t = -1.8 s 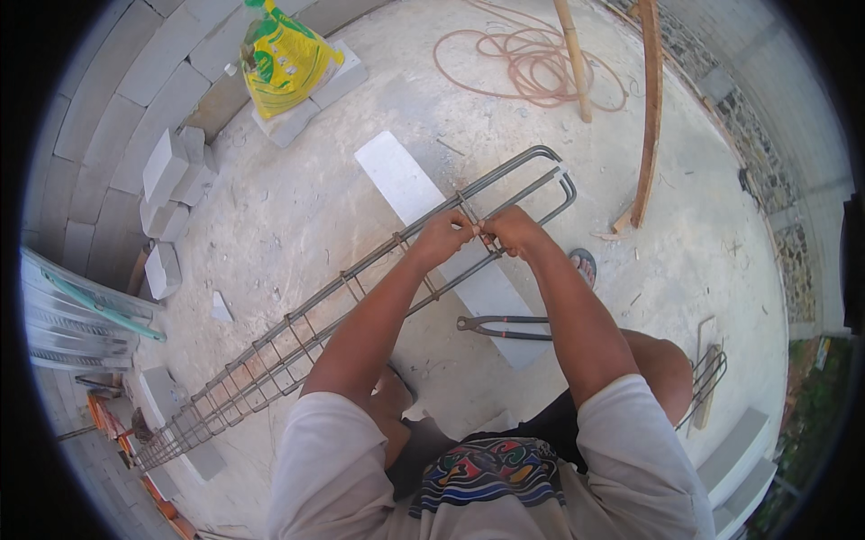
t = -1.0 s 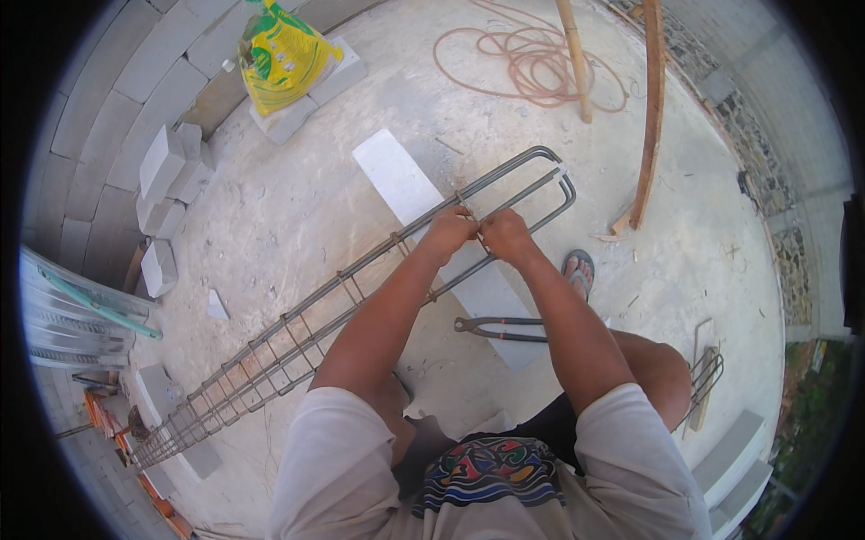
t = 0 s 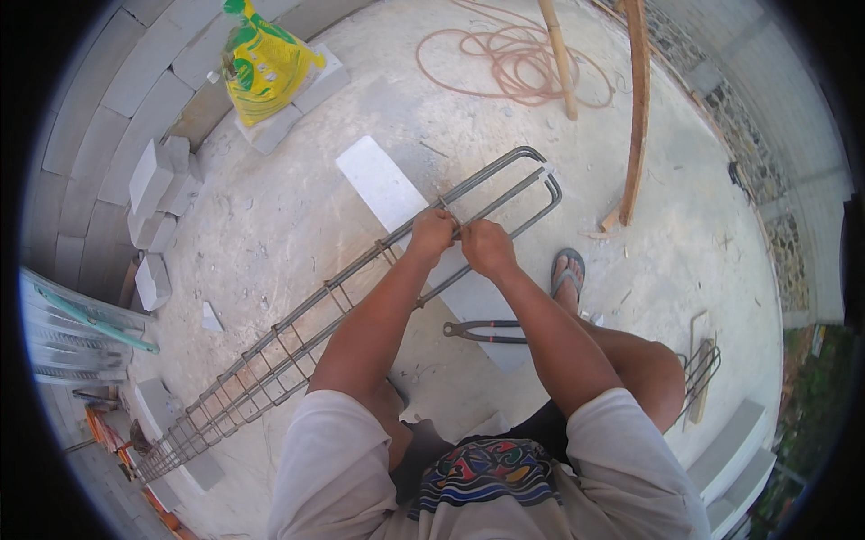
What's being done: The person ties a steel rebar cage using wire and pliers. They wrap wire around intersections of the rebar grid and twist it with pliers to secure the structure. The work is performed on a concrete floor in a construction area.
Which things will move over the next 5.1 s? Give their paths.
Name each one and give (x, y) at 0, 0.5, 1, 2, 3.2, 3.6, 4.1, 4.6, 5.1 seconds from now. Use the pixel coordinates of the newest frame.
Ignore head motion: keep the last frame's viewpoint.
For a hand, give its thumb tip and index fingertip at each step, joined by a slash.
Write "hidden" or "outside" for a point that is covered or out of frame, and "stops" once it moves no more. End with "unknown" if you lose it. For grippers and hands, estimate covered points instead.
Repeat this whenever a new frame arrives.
long dark steel pliers: (488, 331) (488, 331) (488, 331) (488, 331) (502, 179) (502, 185) (496, 189) (488, 197) (499, 196)
thin tie wire strand: (458, 231) (462, 230) (557, 182) (549, 167) hidden hidden hidden hidden hidden
left hand: (456, 220)/(457, 225) (455, 234)/(460, 225) (449, 232)/(456, 215) (460, 221)/(464, 217) (459, 230)/(461, 228) (457, 235)/(463, 233) (488, 236)/(471, 212) (498, 217)/(487, 198) (512, 208)/(500, 183)
right hand: (467, 228)/(469, 240) (470, 233)/(475, 239) (448, 229)/(457, 214) (477, 221)/(480, 217) (514, 186)/(498, 176) (508, 195)/(509, 186) (487, 213)/(488, 201) (511, 234)/(494, 193) (518, 185)/(516, 181)

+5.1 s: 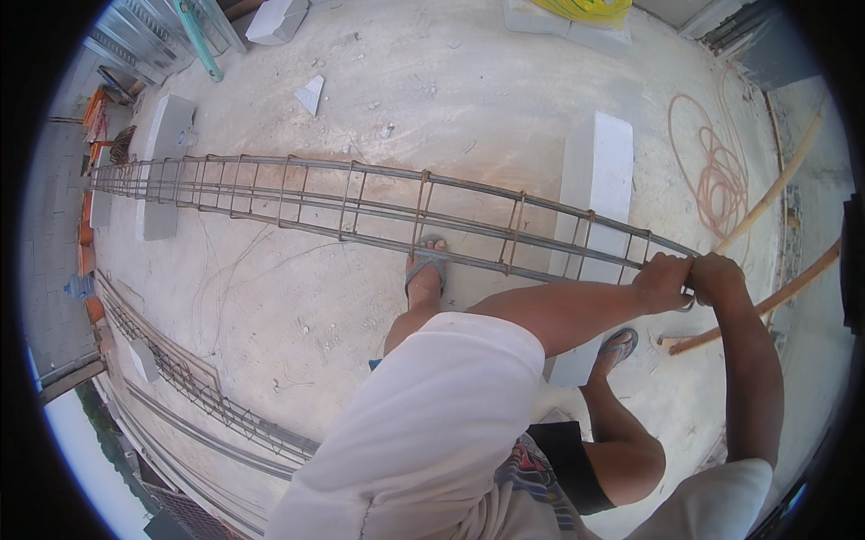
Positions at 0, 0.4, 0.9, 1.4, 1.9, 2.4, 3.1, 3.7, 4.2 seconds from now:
long dark steel pliers: (685, 279) (698, 275) (704, 280) (694, 278) (695, 273) (696, 270) (724, 361) (616, 283) (579, 254)
thin tie wire strand: hidden hidden (806, 337) (804, 354) (825, 303) (789, 311) (706, 322) (657, 362) (687, 345)
left hand: (682, 294)/(690, 272) (689, 300)/(700, 270) (695, 302)/(698, 286) (700, 302)/(699, 272) (687, 296)/(692, 279) (683, 295)/(695, 262) (703, 354)/(690, 300) (643, 249)/(638, 253) (601, 240)/(596, 251)
right hand: (703, 289)/(702, 285) (724, 278)/(722, 257) (715, 297)/(718, 286) (713, 300)/(717, 286) (716, 283)/(718, 266) (708, 284)/(725, 265) (718, 416)/(706, 411) (659, 378)/(662, 354) (649, 299)/(643, 301)

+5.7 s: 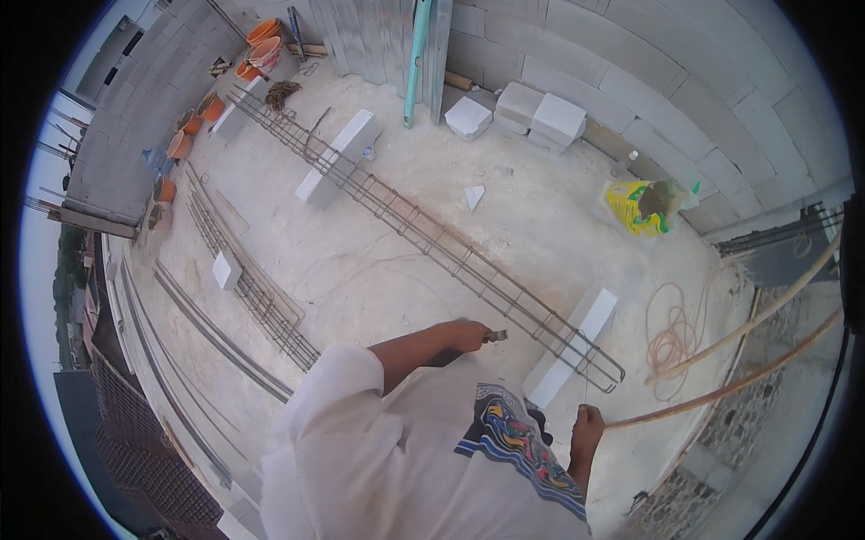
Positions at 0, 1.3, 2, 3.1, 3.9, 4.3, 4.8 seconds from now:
long dark steel pliers: (470, 343) (385, 450) (323, 398) (220, 246) (196, 177) (245, 163) (300, 190)
thin tie wire strand: (585, 394) (554, 323) hidden (335, 222) (293, 197) (278, 187) (329, 171)
left hand: (478, 346)/(489, 342) (386, 430)/(388, 433) (323, 379)/(326, 385) (227, 236)/(226, 245) (193, 174)/(196, 180) (245, 162)/(253, 158) (301, 193)/(309, 190)
right hand: (584, 411)/(581, 410) (563, 319)/(563, 322) (473, 274)/(477, 278) (324, 233)/(325, 242) (217, 206)/(222, 218) (267, 192)/(267, 203) (327, 175)/(330, 176)

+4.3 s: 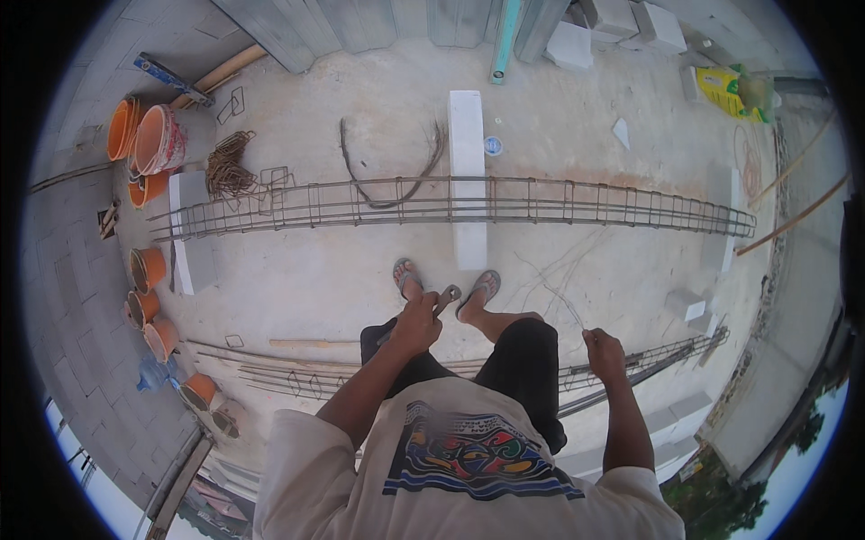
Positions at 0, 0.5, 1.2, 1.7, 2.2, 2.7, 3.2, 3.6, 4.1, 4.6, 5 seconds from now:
long dark steel pliers: (422, 317) (464, 257) (468, 248) stops
thin tie wire strand: (570, 308) (512, 210) (518, 192) (504, 186) (506, 193) (496, 193) (486, 200) (471, 203) stops
left hand: (436, 320)/(435, 300) (480, 261)/(486, 249) (444, 218)/(445, 206) (447, 202)/(439, 200) (455, 198)/(451, 197) (460, 198)/(459, 192) (454, 192)/(454, 191) (456, 196)/(463, 185) (460, 195)/(463, 193) stops
right hand: (587, 331)/(590, 339) (521, 218)/(518, 215) (517, 202)/(517, 202) (511, 204)/(519, 199) (509, 207)/(504, 202) (498, 210)/(496, 205) (492, 211)/(492, 204) (478, 217)/(474, 210) (468, 212)/(465, 205) stops

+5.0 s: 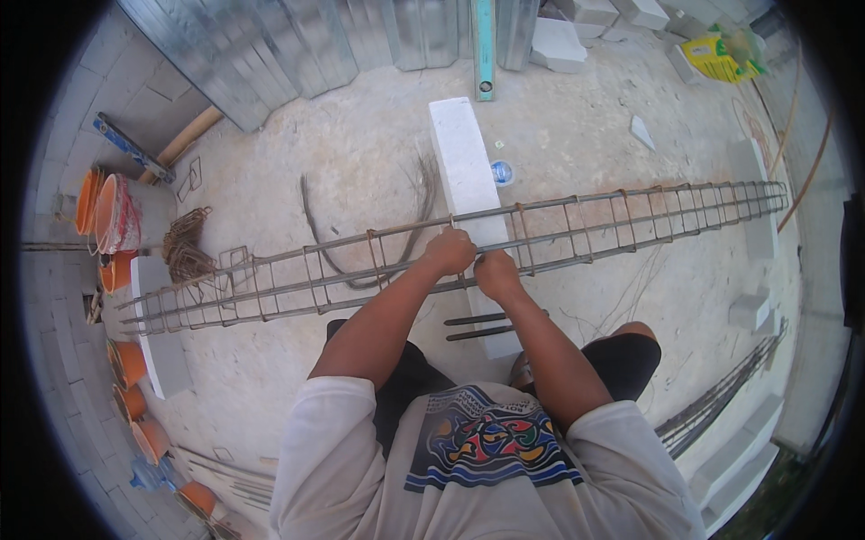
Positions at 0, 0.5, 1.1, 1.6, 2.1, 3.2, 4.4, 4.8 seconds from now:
thin tie wire strand: (476, 258) (469, 255) (460, 256) stops
left hand: (470, 249)/(462, 250) (462, 249)/(451, 251) (460, 244)/(447, 250) (449, 262)/(446, 261) (451, 270)/(448, 264) (450, 256)/(449, 248) (452, 250)/(445, 252) (458, 245)/(454, 252)
right hand: (480, 264)/(481, 268) (470, 264)/(471, 267) (465, 267)/(463, 272) (463, 262)/(461, 269) (458, 256)/(463, 268) (460, 255)/(467, 264) (464, 258)/(466, 267) (468, 262)/(469, 267)

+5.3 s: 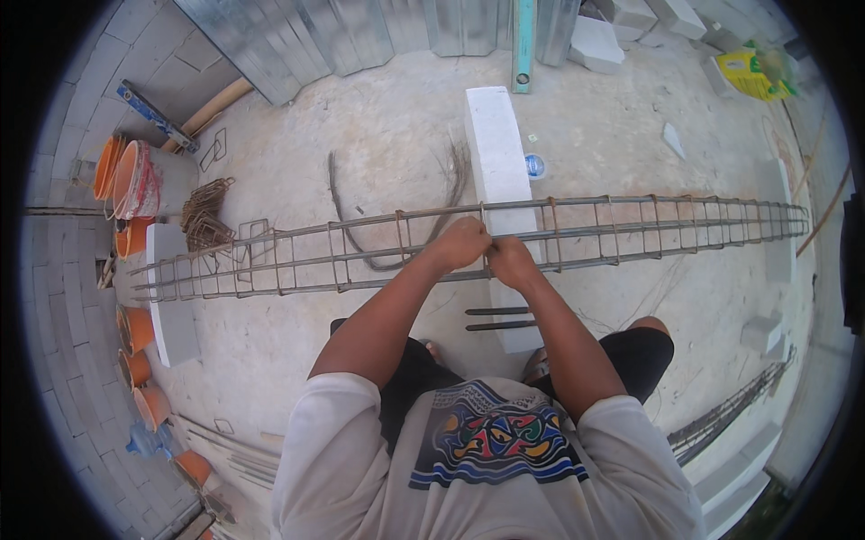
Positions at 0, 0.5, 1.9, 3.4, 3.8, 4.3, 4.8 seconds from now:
long dark steel pliers: (512, 317) (512, 317) (512, 317) (512, 317) (512, 317) (521, 316) (496, 244)
left hand: (485, 238)/(478, 245) (472, 255)/(469, 252) (475, 233)/(473, 228) (475, 247)/(474, 220) (476, 244)/(479, 225) (504, 296)/(503, 268) (513, 228)/(506, 229)
right hand: (487, 249)/(488, 254) (487, 247)/(489, 257) (480, 245)/(484, 256) (499, 225)/(502, 222) (492, 262)/(495, 252) (561, 317)/(562, 312) (531, 291)/(534, 230)

